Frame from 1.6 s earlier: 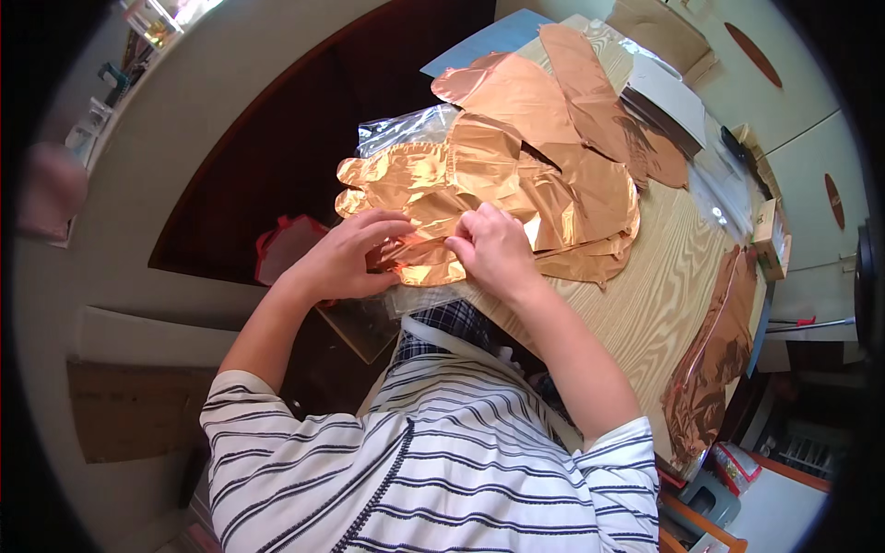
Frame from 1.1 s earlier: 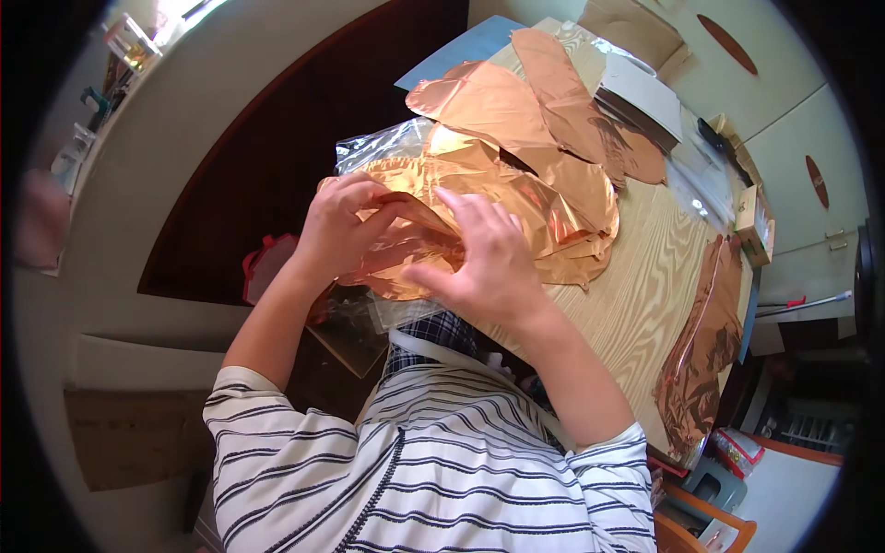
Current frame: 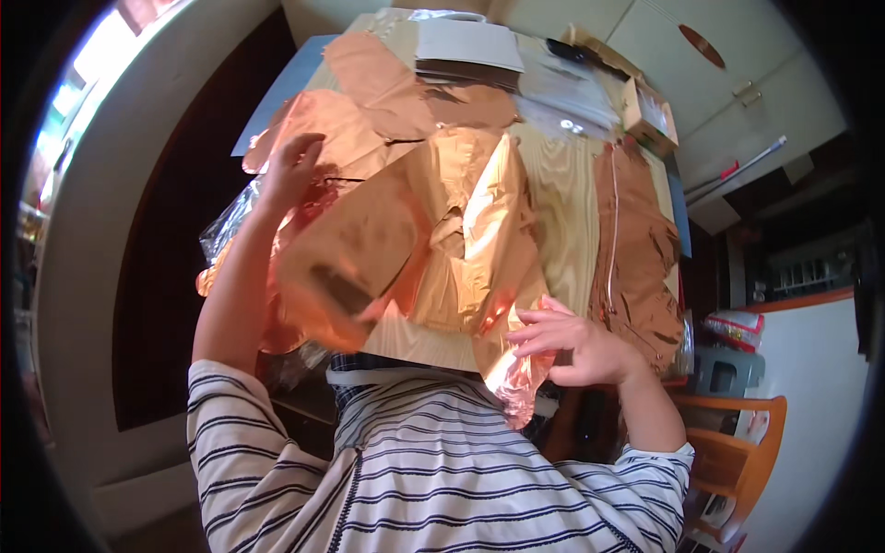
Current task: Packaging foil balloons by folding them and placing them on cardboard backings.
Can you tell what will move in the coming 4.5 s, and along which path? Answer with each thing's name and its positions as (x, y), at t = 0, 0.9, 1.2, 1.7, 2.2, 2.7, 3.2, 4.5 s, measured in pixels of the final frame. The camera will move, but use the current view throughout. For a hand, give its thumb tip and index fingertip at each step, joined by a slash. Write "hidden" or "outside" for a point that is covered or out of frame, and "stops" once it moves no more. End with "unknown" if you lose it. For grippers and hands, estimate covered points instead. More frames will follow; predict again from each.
copper foil letter A balloon: (449, 249) (536, 250) stops
copper foil letter balloon with rounded lobes: (636, 249) (636, 249) (650, 260) (661, 252) (667, 243) (754, 319) (670, 206) (517, 242)
left hand: (321, 145)/(323, 139) (599, 506)/(664, 517) (584, 360)/(655, 342) (530, 239)/(543, 215) (614, 229)/(620, 206) (609, 261)/(617, 210) (522, 211)/(533, 191) (450, 148)/(451, 144)
right hand: (550, 376)/(519, 355) (591, 247)/(595, 237) (620, 212)/(634, 219) (618, 210)/(625, 219) (645, 210)/(642, 215) (780, 335)/(781, 319) (617, 195)/(608, 206) (545, 221)/(547, 193)

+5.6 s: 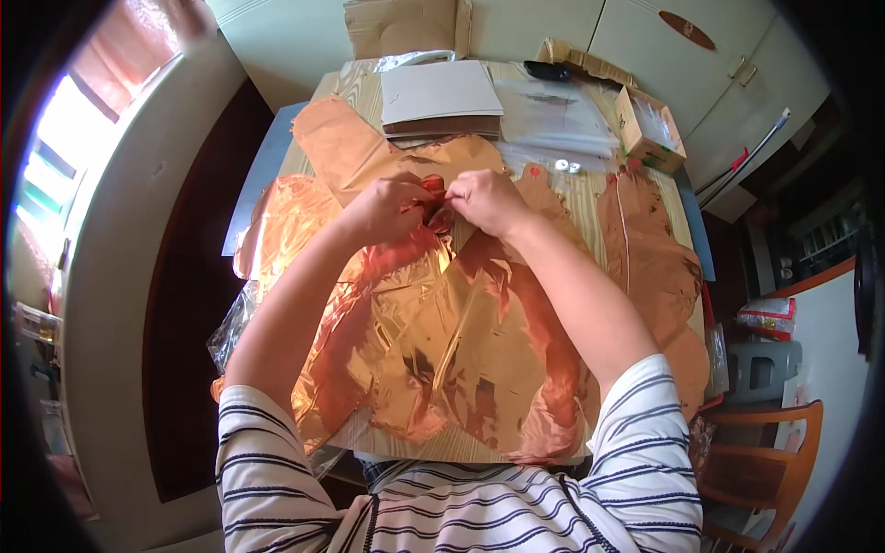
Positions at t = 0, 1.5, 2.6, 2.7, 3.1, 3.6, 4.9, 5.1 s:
copper foil letter L balloon: (387, 163) (174, 88) (627, 226) (563, 334) (538, 350) (528, 368) (541, 355) (544, 358)
left hand: (414, 209)/(431, 194) (115, 68)/(116, 79) (482, 425)/(493, 378) (492, 428)/(500, 387) (482, 415)/(487, 386) (458, 377)/(464, 354) (535, 388)/(549, 369) (535, 390)/(551, 372)
right hand: (448, 204)/(452, 200) (427, 210)/(446, 185) (722, 308)/(721, 269) (642, 389)/(640, 373) (569, 432)/(569, 419) (561, 443)/(561, 426) (600, 440)/(596, 441) (602, 441)/(598, 439)

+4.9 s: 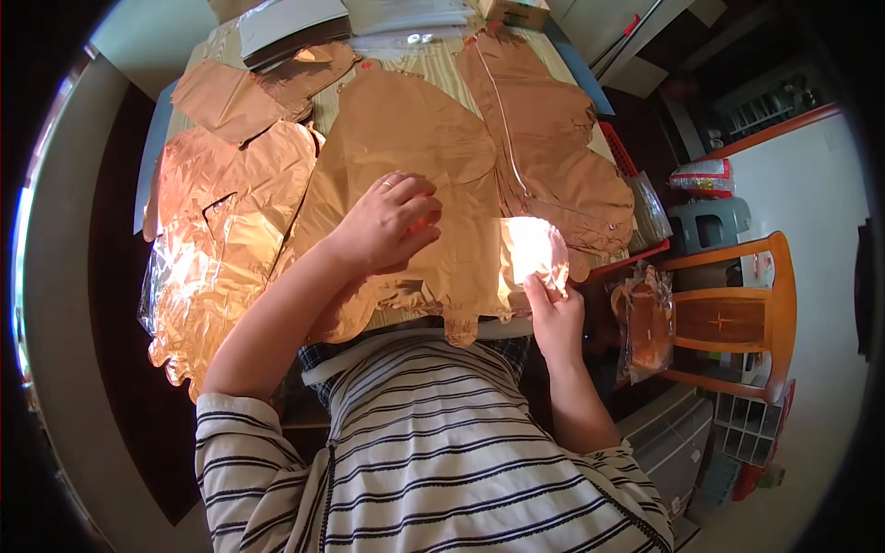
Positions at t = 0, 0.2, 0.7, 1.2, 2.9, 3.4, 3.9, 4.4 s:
copper foil letter L balloon: (422, 194) (425, 195) (429, 193) (417, 189) (415, 189) (405, 180) (413, 191) (404, 193)
left hand: (431, 233)/(437, 207) (431, 234)/(439, 208) (439, 234)/(449, 211) (425, 246)/(460, 203) (444, 240)/(463, 216) (434, 222)/(451, 198) (379, 269)/(384, 228) (412, 272)/(378, 236)
right hand: (529, 278)/(527, 283) (530, 276)/(528, 279) (541, 266)/(546, 267) (449, 310)/(447, 295) (473, 297)/(472, 242) (498, 296)/(485, 277) (507, 306)/(489, 276) (462, 330)/(487, 275)

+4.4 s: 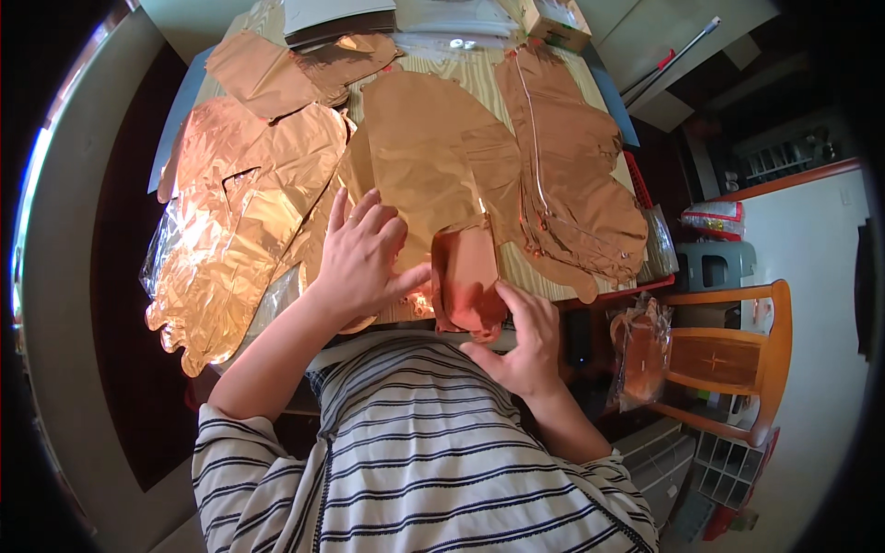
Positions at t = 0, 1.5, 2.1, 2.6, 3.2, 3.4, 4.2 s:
left hand: (427, 273)/(398, 233) (422, 264)/(412, 211) (445, 235)/(439, 186) (439, 236)/(438, 189) (439, 238)/(439, 192) (437, 240)/(436, 193) (440, 253)/(438, 204)
right hand: (469, 337)/(501, 286) (494, 238)/(493, 203) (493, 239)/(490, 204) (537, 299)/(553, 318) (527, 299)/(519, 312) (533, 294)/(523, 308) (529, 299)/(525, 300)

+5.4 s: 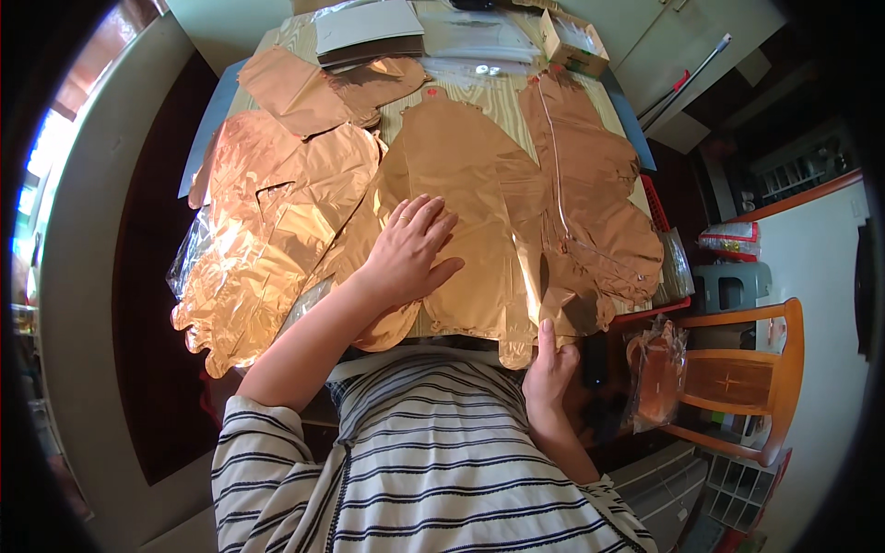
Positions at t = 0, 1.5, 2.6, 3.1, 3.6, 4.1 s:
left hand: (456, 262)/(453, 215) (487, 270)/(498, 243) (494, 268)/(509, 250) (482, 268)/(510, 244) (477, 270)/(511, 245) (470, 274)/(508, 246)
right hand: (545, 320)/(537, 318) (575, 316)/(573, 313) (574, 309)/(566, 314) (495, 344)/(500, 325) (526, 297)/(526, 264) (512, 297)/(522, 257)

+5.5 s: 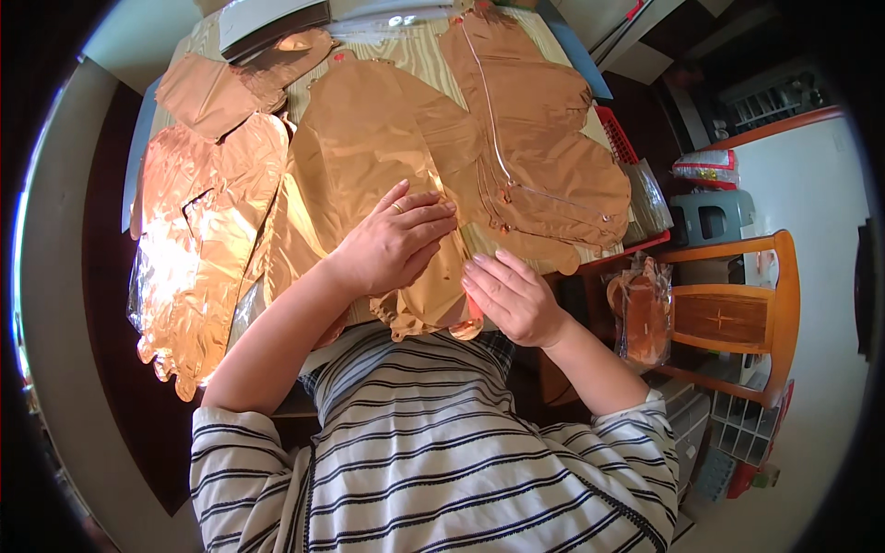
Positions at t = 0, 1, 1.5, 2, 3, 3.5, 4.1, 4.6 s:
left hand: (434, 246)/(454, 220) (425, 233)/(430, 190) (426, 235)/(429, 191) (431, 236)/(432, 191) (404, 212)/(409, 180) (354, 211)/(346, 178) (341, 219)/(336, 180) (338, 223)/(333, 182)
right hand: (482, 299)/(472, 277) (488, 306)/(472, 286) (468, 130)/(476, 109) (434, 123)/(428, 124) (431, 160)/(416, 126) stops

